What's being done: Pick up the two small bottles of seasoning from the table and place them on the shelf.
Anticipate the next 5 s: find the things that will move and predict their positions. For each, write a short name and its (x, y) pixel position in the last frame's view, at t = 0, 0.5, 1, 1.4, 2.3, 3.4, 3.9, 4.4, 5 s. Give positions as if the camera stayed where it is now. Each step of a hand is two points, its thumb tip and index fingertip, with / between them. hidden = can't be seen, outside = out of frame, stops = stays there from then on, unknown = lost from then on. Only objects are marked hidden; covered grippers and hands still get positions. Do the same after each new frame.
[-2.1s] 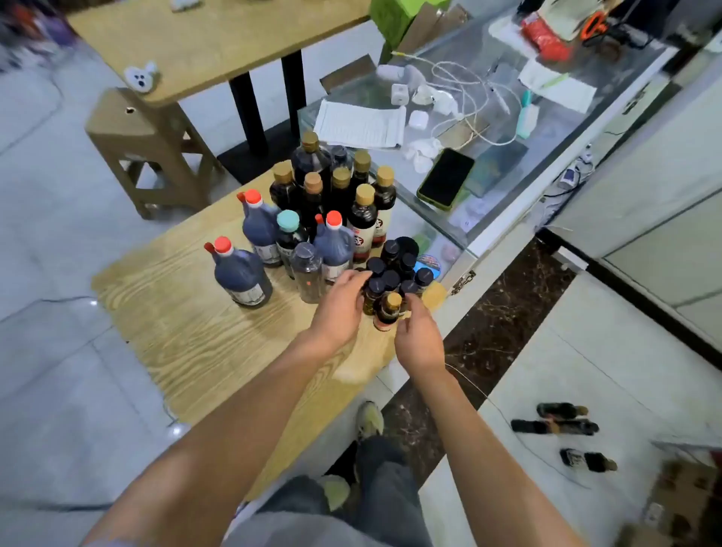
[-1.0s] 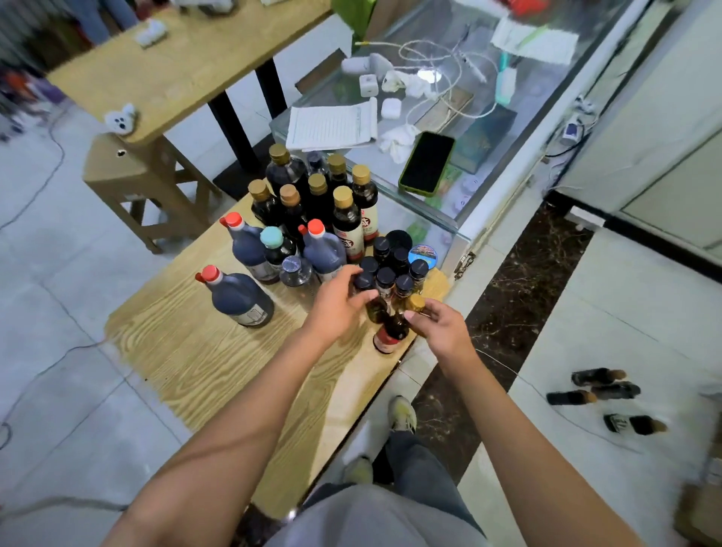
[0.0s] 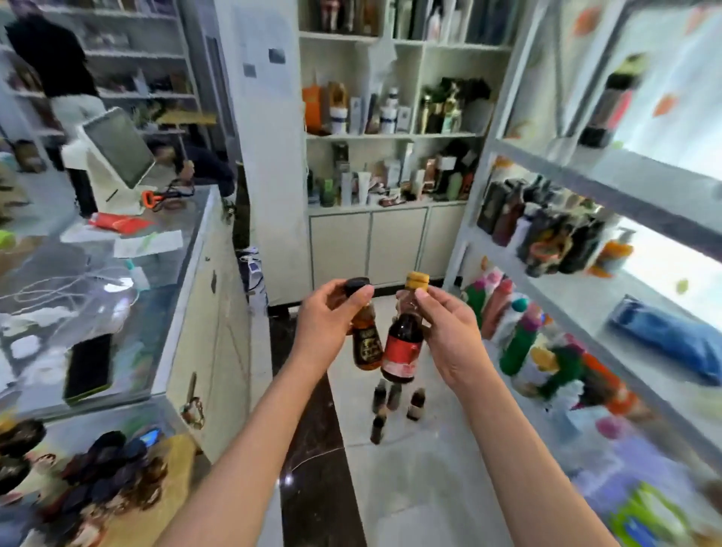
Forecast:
amber oil bottle with black cap: (363, 327) (664, 277) outside outside outside outside outside outside outside
small dark sauce bottle with gold cap: (405, 332) outside outside outside outside outside outside outside outside
left hand: (370, 289)/(365, 286) (704, 238)/(681, 230) outside outside outside outside outside outside outside
right hand: (414, 294)/(403, 290) outside/(721, 241) outside outside outside outside outside outside outside

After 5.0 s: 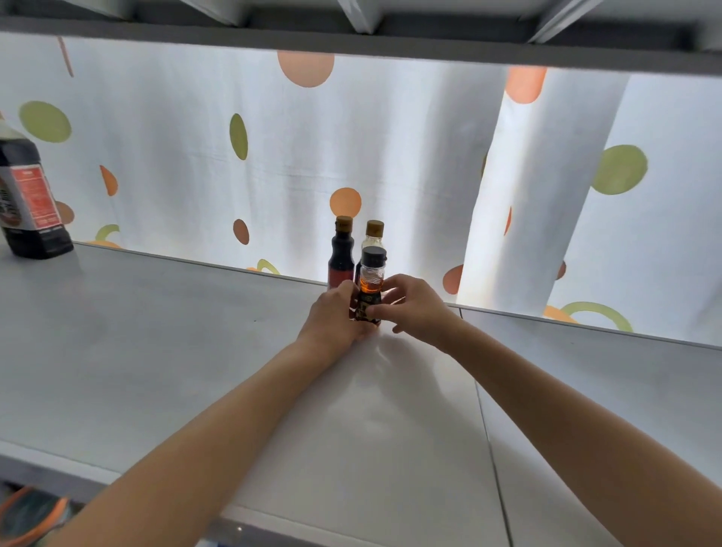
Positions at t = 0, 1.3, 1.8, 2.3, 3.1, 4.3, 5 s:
amber oil bottle with black cap: (369, 286) (394, 267) stops
left hand: (376, 325)/(363, 302) (365, 315)/(364, 298) (325, 446)/(306, 377) unknown
right hand: (369, 311)/(376, 293) (393, 338)/(410, 299) (346, 472)/(351, 371) unknown

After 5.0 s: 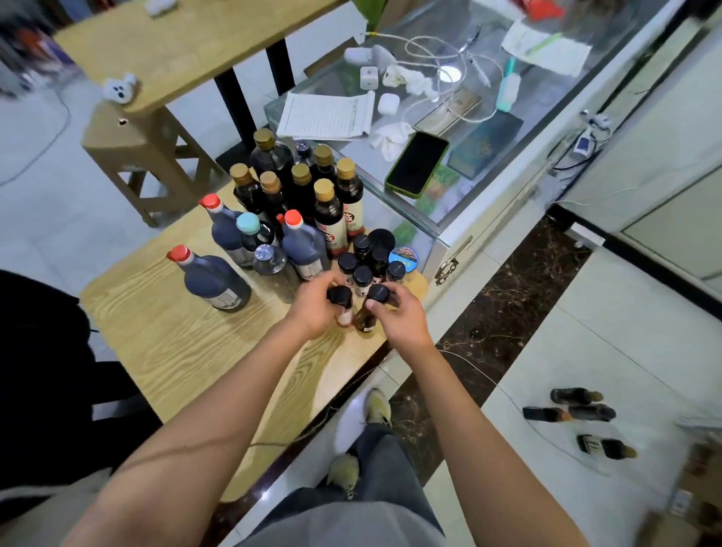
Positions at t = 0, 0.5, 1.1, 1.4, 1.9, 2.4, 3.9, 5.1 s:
red spice jar with black cap: (342, 306) (426, 346) hidden hidden hidden hidden hidden hidden
amber oil bottle with black cap: (371, 308) (477, 365) hidden hidden hidden hidden hidden hidden
left hand: (340, 309)/(343, 287) (446, 327)/(445, 294) unknown
right hand: (368, 303)/(375, 291) (485, 313)/(491, 284) unknown

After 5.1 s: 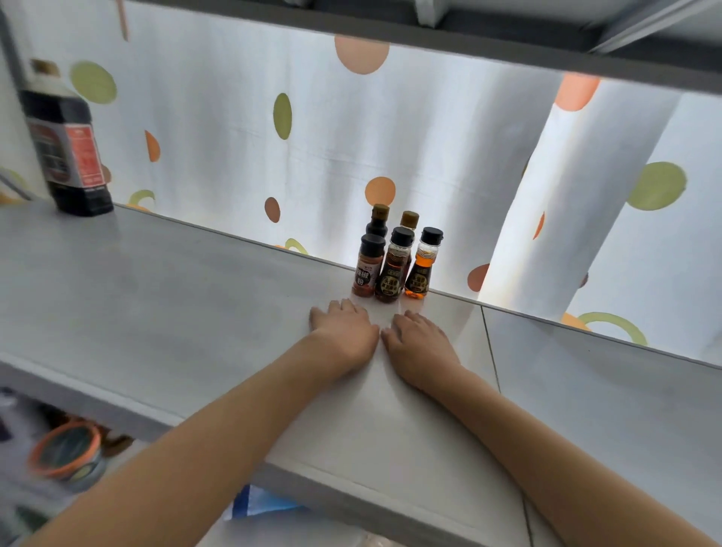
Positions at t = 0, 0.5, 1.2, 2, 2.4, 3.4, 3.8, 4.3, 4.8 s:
left hand: (371, 320)/(352, 303) (310, 493)/(287, 442) unknown
right hand: (387, 327)/(395, 327) (350, 473)/(340, 437) unknown

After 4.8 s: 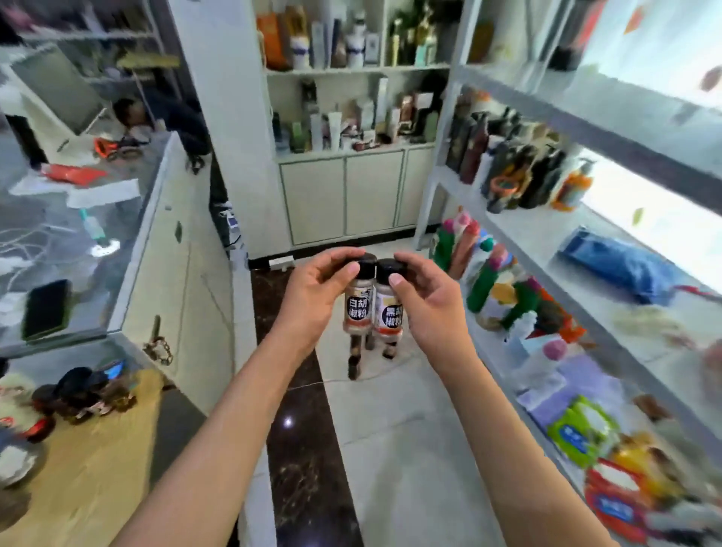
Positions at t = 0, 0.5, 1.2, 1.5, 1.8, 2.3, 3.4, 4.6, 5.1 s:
white pepper shaker: (359, 295) (711, 221) outside outside outside outside outside outside hidden
black pepper shaker: (389, 300) outside outside outside outside outside hidden outside hidden
left hand: (356, 269)/(364, 254) (698, 189)/(716, 177) outside outside outside outside outside (614, 224)/(625, 184) (400, 310)/(392, 261)
right hand: (394, 280)/(394, 259) outside outside outside outside outside outside (649, 232)/(659, 202) (439, 298)/(434, 264)

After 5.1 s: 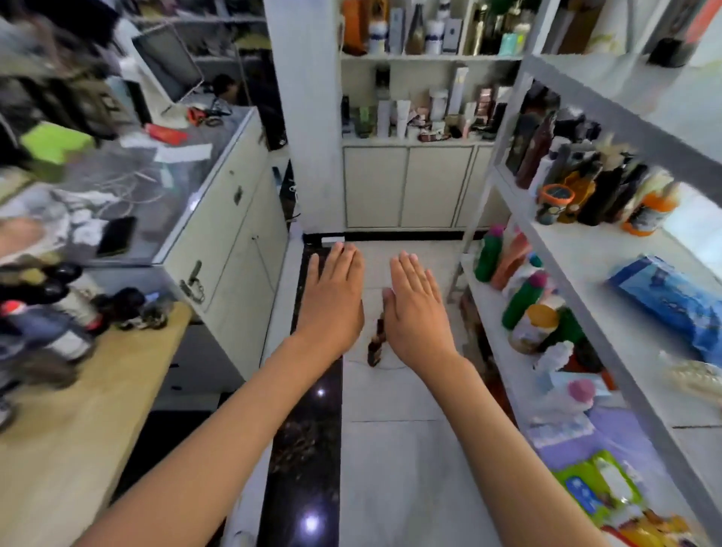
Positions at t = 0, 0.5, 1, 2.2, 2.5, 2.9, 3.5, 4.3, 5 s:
small dark vinegar bottle with white label: hidden (123, 314) (123, 314) (123, 315) (117, 308) (120, 279) (211, 237) (710, 182) outside
amber oil bottle with black cap: hidden (128, 308) (128, 308) (136, 307) (127, 295) (119, 270) (217, 237) outside outside
left hand: (352, 290)/(354, 241) (86, 349)/(72, 307) (38, 346)/(39, 323) (121, 315)/(121, 305) (115, 301)/(112, 293) (112, 266)/(110, 257) (206, 208)/(210, 192) outside outside
right hand: (389, 285)/(396, 252) (122, 337)/(125, 307) (74, 335)/(93, 311) (132, 314)/(139, 305) (123, 298)/(120, 287) (118, 263)/(118, 256) (224, 223)/(223, 209) outside outside

